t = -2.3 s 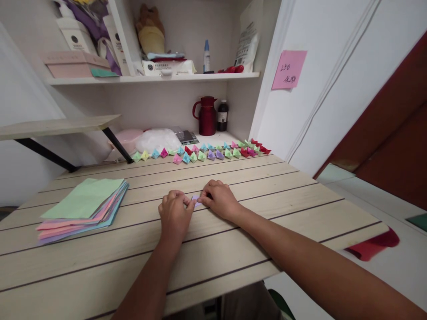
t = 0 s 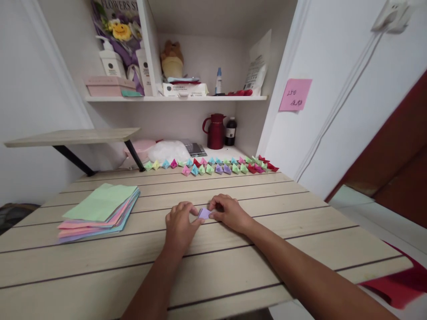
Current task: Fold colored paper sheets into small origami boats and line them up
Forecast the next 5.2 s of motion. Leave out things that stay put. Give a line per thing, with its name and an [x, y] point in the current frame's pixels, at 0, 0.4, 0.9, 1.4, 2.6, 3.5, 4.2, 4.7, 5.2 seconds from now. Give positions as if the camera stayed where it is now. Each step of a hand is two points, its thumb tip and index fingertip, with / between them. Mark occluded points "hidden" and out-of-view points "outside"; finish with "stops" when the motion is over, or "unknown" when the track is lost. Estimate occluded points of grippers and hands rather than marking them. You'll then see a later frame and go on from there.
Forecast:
purple origami paper: [205, 213] [206, 214] [202, 170] [201, 185] [202, 188] [197, 186] [199, 187] stops
left hand: [200, 220]/[197, 217] [201, 221]/[202, 219] [187, 174]/[186, 171] [194, 180]/[191, 170] [199, 189]/[200, 189] [196, 186]/[202, 187] [197, 187]/[204, 187] [199, 188]/[206, 187] [200, 189]/[206, 188]
right hand: [212, 216]/[211, 212] [207, 221]/[209, 209] [204, 172]/[209, 168] [204, 187]/[200, 179] [201, 193]/[197, 182] [200, 186]/[195, 182] [202, 181]/[197, 187] [202, 183]/[196, 184] [203, 183]/[196, 183]

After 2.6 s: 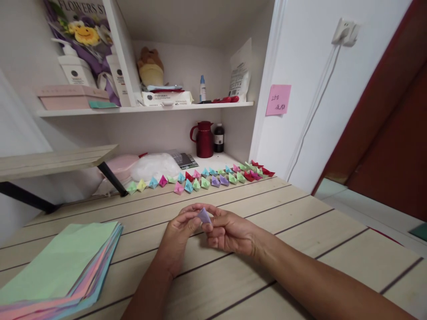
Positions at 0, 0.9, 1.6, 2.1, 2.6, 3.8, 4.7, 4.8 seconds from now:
right hand: [205, 227]/[197, 208] [204, 218]/[196, 211] [206, 211]/[200, 218] [205, 214]/[198, 214] [206, 213]/[197, 213] [211, 220]/[203, 219] [210, 217]/[204, 205] [206, 218]/[202, 211]

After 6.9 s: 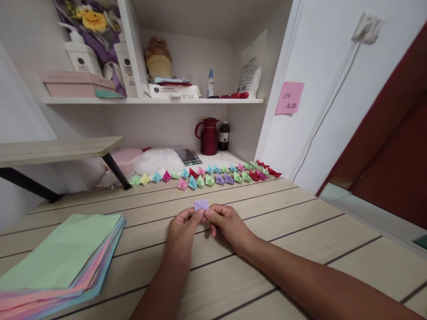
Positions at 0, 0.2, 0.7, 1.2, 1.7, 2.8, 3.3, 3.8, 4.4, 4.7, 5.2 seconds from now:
purple origami paper: [202, 205] [201, 205] [208, 211] [205, 217] [205, 213] [204, 214] [207, 215] [206, 216] [202, 216] stops
left hand: [204, 210]/[204, 215] [203, 210]/[204, 217] [206, 214]/[207, 217] [206, 216]/[206, 222] [206, 215]/[204, 215] [196, 211]/[197, 207] [203, 213]/[206, 212] [201, 214]/[203, 215] [199, 214]/[201, 213] stops
right hand: [204, 211]/[205, 222] [204, 211]/[205, 223] [210, 213]/[209, 214] [205, 215]/[205, 216] [208, 210]/[210, 212] [211, 210]/[208, 212] [210, 211]/[208, 213] [210, 212]/[207, 213] [207, 216]/[202, 207] [247, 251]/[227, 212] [348, 296]/[318, 265]

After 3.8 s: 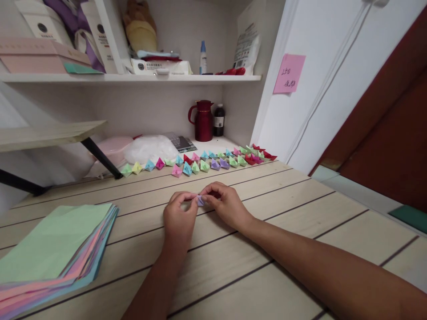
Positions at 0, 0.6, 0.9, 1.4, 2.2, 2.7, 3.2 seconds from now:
left hand: [194, 199]/[197, 200] [193, 200]/[194, 199] [192, 199]/[191, 197] [194, 199]/[193, 197] [193, 199]/[193, 197] [194, 199]/[195, 197] [191, 197]/[189, 194]
right hand: [203, 197]/[201, 198] [201, 201]/[195, 192] [240, 232]/[219, 195] [333, 264]/[307, 240] [339, 268]/[312, 244] [341, 267]/[314, 244] unknown

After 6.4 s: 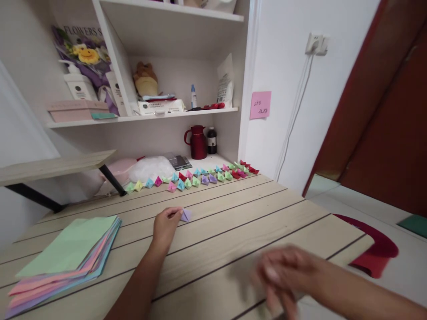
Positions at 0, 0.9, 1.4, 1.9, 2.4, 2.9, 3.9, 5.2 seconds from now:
purple origami paper: [185, 215] [198, 216] [199, 216] [201, 218] [201, 218] [196, 215] [199, 216] [200, 214]
left hand: [185, 212]/[184, 211] [196, 214]/[198, 213] [197, 214]/[197, 213] [197, 216]/[199, 217] [196, 217]/[197, 219] [193, 214]/[194, 216] [196, 215]/[197, 218] [195, 211]/[196, 209]
right hand: [247, 255]/[241, 255] [199, 217]/[200, 216] [198, 214]/[201, 213] [203, 214]/[201, 214] [205, 212]/[202, 214] [202, 213]/[198, 207] [203, 213]/[201, 214] [205, 210]/[203, 212]

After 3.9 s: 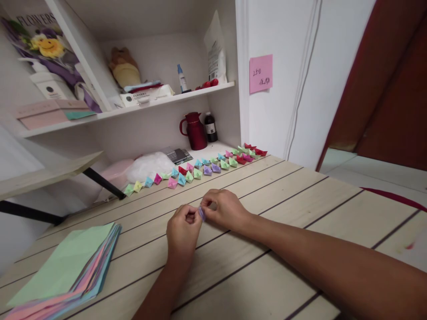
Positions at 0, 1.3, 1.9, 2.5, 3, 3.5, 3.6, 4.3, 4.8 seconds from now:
left hand: [198, 213]/[199, 216] [196, 209]/[197, 206] [196, 210]/[199, 211] [192, 211]/[194, 209] [198, 212]/[200, 212] [197, 209]/[198, 208] [198, 210]/[200, 210] [198, 211]/[199, 212] [197, 212]/[200, 215]

